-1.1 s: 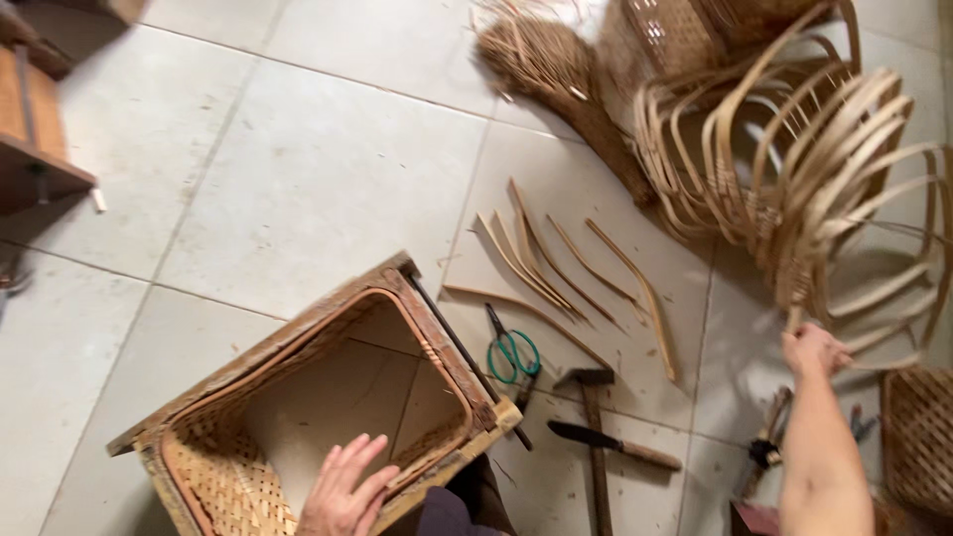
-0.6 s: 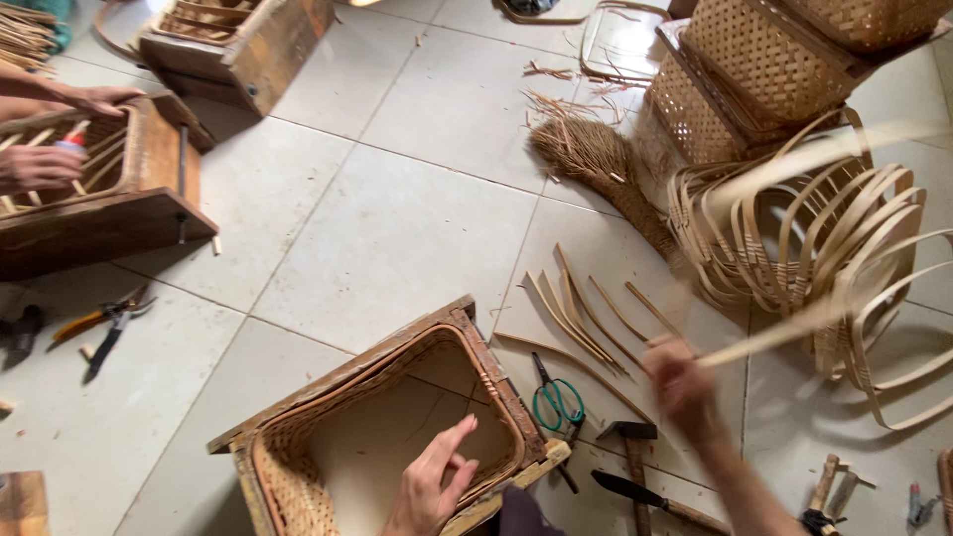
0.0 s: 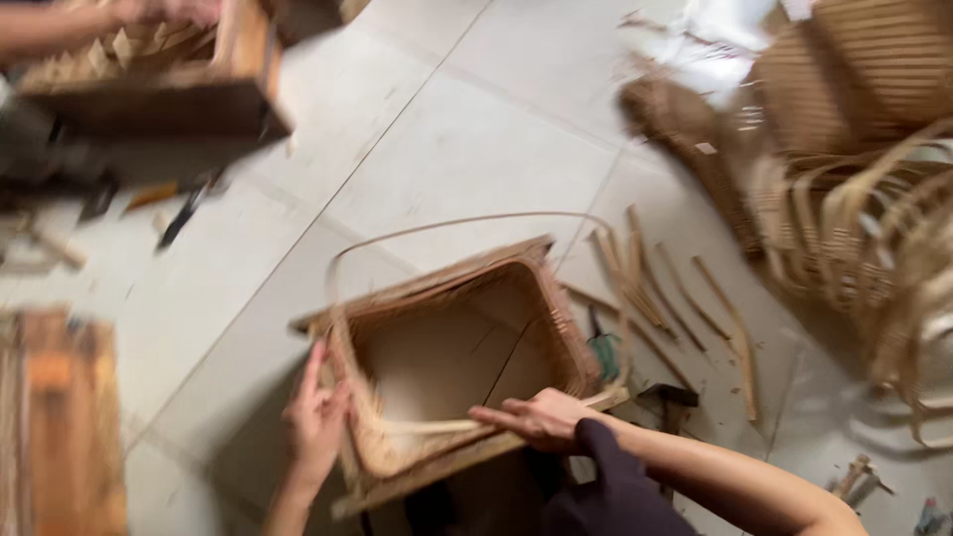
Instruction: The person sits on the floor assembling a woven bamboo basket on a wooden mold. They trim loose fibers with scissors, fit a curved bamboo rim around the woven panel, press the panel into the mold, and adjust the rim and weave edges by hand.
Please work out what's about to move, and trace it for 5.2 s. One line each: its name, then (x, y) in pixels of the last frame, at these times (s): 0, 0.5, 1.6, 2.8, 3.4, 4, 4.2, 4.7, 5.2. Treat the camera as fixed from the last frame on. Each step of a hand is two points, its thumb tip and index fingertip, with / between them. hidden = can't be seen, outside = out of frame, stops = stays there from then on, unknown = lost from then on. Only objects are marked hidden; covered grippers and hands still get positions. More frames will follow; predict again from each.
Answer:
rectangular bamboo rim hoop: (479, 322) (481, 343) (453, 357) (447, 368) (440, 367) (441, 373) (442, 373) (442, 378) (443, 367)
left hand: (342, 387)/(323, 351) (404, 464)/(402, 447) (416, 504)/(390, 476) (409, 515)/(385, 488) (404, 512)/(383, 481) (418, 500)/(386, 479) (419, 493)/(388, 472) (417, 494)/(389, 474) (419, 507)/(387, 483)
right hand: (528, 428)/(481, 406) (514, 446)/(473, 429) (487, 415)/(472, 407) (561, 308)/(559, 290) (584, 416)/(566, 401) (580, 424)/(558, 403) (563, 413)/(560, 388) (570, 457)/(546, 417) (418, 290)/(417, 284)

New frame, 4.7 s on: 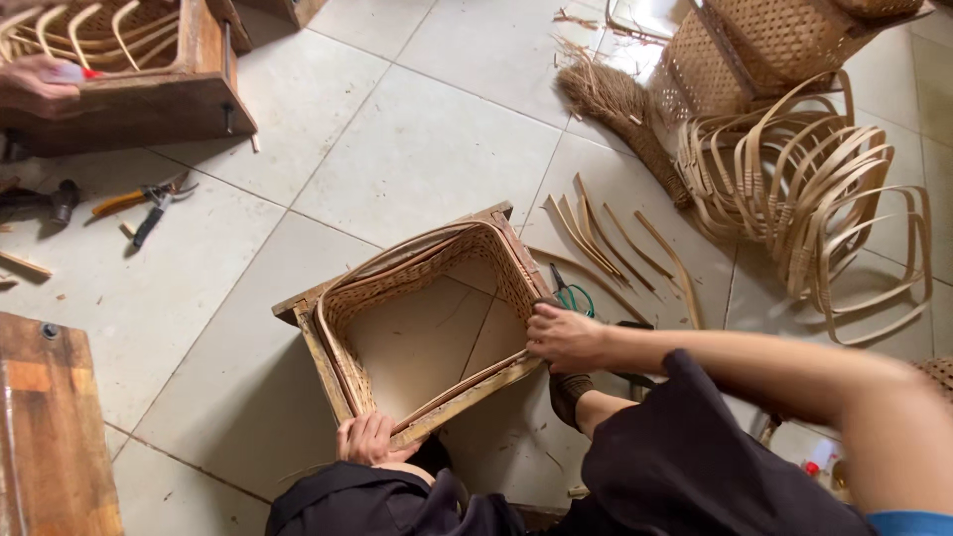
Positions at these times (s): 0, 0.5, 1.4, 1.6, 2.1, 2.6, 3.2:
left hand: (419, 432)/(391, 419) (423, 442)/(390, 427) (327, 323)/(305, 329) (328, 325)/(306, 332) (393, 283)/(405, 256) (427, 280)/(428, 273) (431, 294)/(426, 290)
right hand: (550, 373)/(525, 345) (397, 251)/(396, 246) (423, 290)/(424, 287) (418, 290)/(421, 286) (419, 283)/(412, 275) (542, 280)/(536, 266) (527, 263)/(526, 261)

